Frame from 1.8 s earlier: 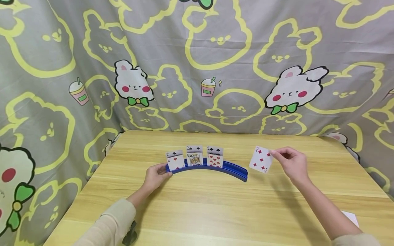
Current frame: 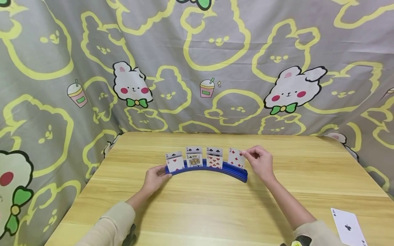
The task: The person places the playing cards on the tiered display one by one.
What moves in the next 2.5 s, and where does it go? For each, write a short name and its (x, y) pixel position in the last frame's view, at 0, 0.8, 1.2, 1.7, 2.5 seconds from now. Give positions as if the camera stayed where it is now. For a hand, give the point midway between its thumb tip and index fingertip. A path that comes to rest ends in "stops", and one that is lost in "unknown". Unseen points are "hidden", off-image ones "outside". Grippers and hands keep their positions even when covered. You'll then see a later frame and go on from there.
right hand: (245, 154) (244, 158) (254, 156) (272, 160) (298, 173)

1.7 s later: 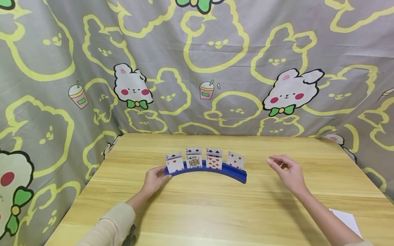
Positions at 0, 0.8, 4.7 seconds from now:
ace of clubs playing card: (348, 224) (348, 224) (332, 216)
right hand: (271, 161) (297, 174) (347, 205)

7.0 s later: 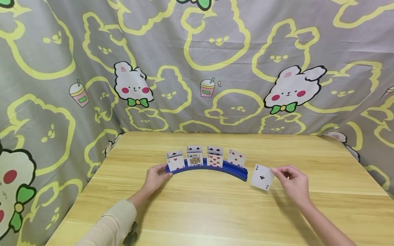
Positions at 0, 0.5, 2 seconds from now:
ace of clubs playing card: (262, 178) (249, 171) hidden
right hand: (276, 172) (261, 167) unknown

